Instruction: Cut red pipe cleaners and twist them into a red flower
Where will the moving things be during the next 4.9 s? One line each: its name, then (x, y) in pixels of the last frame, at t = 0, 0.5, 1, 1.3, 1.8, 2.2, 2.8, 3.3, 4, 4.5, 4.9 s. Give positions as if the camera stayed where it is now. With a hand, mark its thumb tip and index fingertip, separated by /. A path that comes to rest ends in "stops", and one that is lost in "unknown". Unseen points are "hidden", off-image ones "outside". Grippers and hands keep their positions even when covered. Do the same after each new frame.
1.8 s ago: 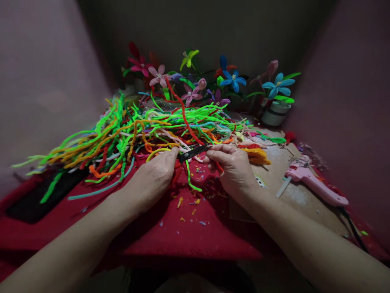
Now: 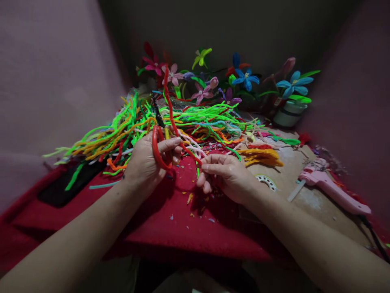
scissors with red and yellow handles: (161, 127) (163, 126) (190, 153) (190, 153) (189, 153) (190, 155) (175, 134) (174, 134) (172, 131) (174, 132) (170, 134)
red pipe cleaner: (174, 129) (175, 130) (204, 131) (206, 132) (205, 131) (206, 131) (184, 134) (184, 131) (182, 126) (182, 127) (181, 131)
left hand: (184, 141)/(176, 139) (186, 140)/(178, 136) (181, 162)/(191, 146) (179, 160)/(189, 145) (180, 161)/(186, 145) (181, 162)/(187, 150) (200, 149)/(194, 145) (198, 151)/(189, 140) (195, 150)/(187, 135) (196, 153)/(189, 137) (193, 155)/(177, 148)
right hand: (200, 167)/(202, 170) (202, 165)/(205, 168) (217, 150)/(221, 152) (221, 150)/(221, 146) (221, 151)/(219, 147) (219, 151)/(221, 149) (200, 165)/(203, 171) (198, 171)/(203, 175) (200, 169)/(198, 180) (196, 176)/(194, 183) (200, 182)/(199, 194)

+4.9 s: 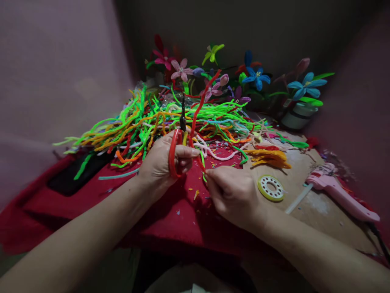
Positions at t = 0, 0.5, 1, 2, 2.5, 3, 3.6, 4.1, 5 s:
scissors with red and yellow handles: (183, 129) (188, 130) (180, 127) (185, 130) (193, 137) (196, 148) (197, 150) (197, 151) (167, 118)
red pipe cleaner: (193, 127) (197, 132) (190, 128) (201, 145) (208, 152) (223, 139) (224, 139) (224, 140) (207, 159)
left hand: (204, 151)/(188, 143) (208, 153)/(195, 144) (205, 148)/(190, 137) (205, 148)/(197, 133) (211, 152)/(204, 139) (184, 160)/(202, 143) (191, 161)/(202, 148) (191, 160)/(201, 150) (194, 133)/(184, 118)
right hand: (209, 179)/(208, 191) (204, 174)/(195, 183) (201, 170)/(202, 184) (201, 168)/(196, 174) (204, 162)/(206, 171) (220, 148)/(221, 154) (222, 148)/(222, 151) (221, 148)/(222, 152) (207, 162)/(208, 171)

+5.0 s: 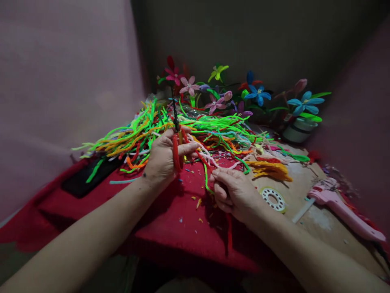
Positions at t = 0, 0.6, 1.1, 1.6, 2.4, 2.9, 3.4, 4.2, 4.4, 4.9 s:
scissors with red and yellow handles: (177, 130) (187, 135) (176, 132) (181, 134) (201, 145) (204, 156) stops
red pipe cleaner: (211, 168) (238, 212) (239, 211) (241, 214) (235, 220) (234, 212) (241, 210) (249, 211) stops
left hand: (201, 144)/(191, 131) (208, 152)/(201, 139) (197, 144)/(190, 137) (203, 151)/(195, 139) (213, 164)/(208, 150) (198, 167)/(207, 153) (193, 169)/(204, 155) (189, 164)/(200, 151) stops
right hand: (211, 171)/(212, 180) (210, 170)/(208, 176) (214, 168)/(212, 176) (210, 170)/(203, 177) (207, 173)/(210, 176) (222, 161)/(224, 163) (228, 158)/(230, 155) (228, 158)/(233, 164) (226, 163)/(227, 163) (228, 164)/(227, 161)

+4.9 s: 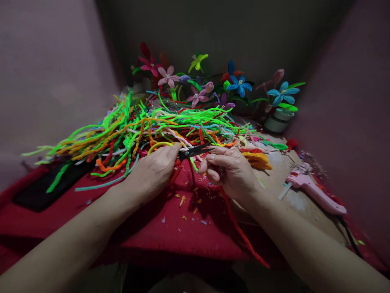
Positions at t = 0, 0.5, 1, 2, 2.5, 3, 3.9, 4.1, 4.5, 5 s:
scissors with red and yellow handles: (183, 155) (183, 156) (182, 152) (137, 163) stops
red pipe cleaner: (227, 203) (227, 203) (227, 209) (195, 156) (183, 150) (180, 146) (203, 131) (219, 129) (204, 142) (206, 128)
left hand: (171, 161)/(180, 147) (171, 162)/(182, 148) (174, 162)/(179, 154) (174, 101)/(178, 103) (147, 87)/(149, 88) (139, 74)/(136, 73) (162, 97)/(153, 107) (181, 115)/(180, 116) (208, 141)/(203, 142) (212, 148)/(212, 149)
right hand: (207, 158)/(207, 156) (206, 160)/(203, 156) (208, 158)/(204, 153) (195, 158)/(195, 167) (190, 166)/(191, 175) (187, 171)/(189, 180) (210, 131)/(207, 128) (213, 128)/(210, 126) (206, 140)/(207, 150) (202, 161)/(204, 168)

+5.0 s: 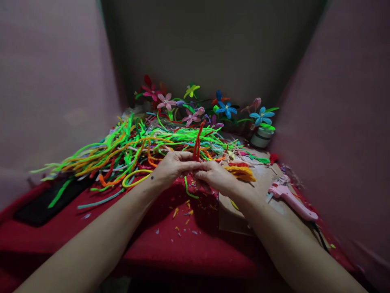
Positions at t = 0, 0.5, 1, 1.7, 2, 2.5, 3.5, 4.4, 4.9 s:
red pipe cleaner: (197, 147) (186, 143) (193, 147) (183, 152) (186, 152) (187, 152) stops
left hand: (202, 164)/(202, 165) (198, 154)/(194, 156) (201, 157)/(198, 159) (190, 149)/(186, 153) (194, 153)/(189, 159) (193, 153)/(188, 159) (194, 154)/(189, 163) (196, 165)/(198, 168) (195, 170)/(194, 174)
right hand: (194, 175)/(195, 181) (195, 163)/(196, 163) (193, 168)/(196, 168) (190, 168)/(192, 171) (191, 168)/(191, 170) (190, 171)/(192, 171) (192, 168)/(195, 169) (194, 169)/(196, 170) (194, 171)/(196, 174)

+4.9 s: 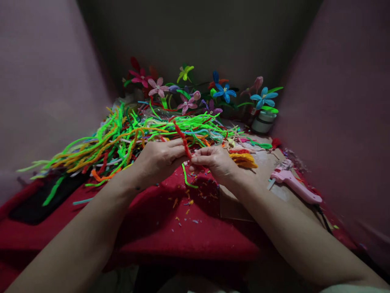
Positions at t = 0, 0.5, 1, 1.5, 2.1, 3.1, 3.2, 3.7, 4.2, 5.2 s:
red pipe cleaner: (185, 140) (166, 161) (188, 131) (191, 148) (191, 148) (191, 153) (190, 153) (191, 155) (189, 159) (189, 161)
left hand: (191, 160)/(191, 163) (191, 155)/(179, 162) (193, 149)/(191, 154) (192, 146)/(186, 154) (188, 151)/(185, 159) (191, 150)/(190, 156) (189, 149)/(189, 154) (193, 150)/(191, 156) (192, 150)/(187, 158) (193, 150)/(185, 159)
right hand: (191, 160)/(193, 164) (194, 160)/(192, 167) (193, 152)/(194, 157) (189, 154)/(191, 158) (192, 155)/(189, 161) (187, 156)/(187, 164) (186, 158)/(185, 162) (184, 161)/(190, 170) (185, 164)/(192, 171) (190, 162)/(195, 168)

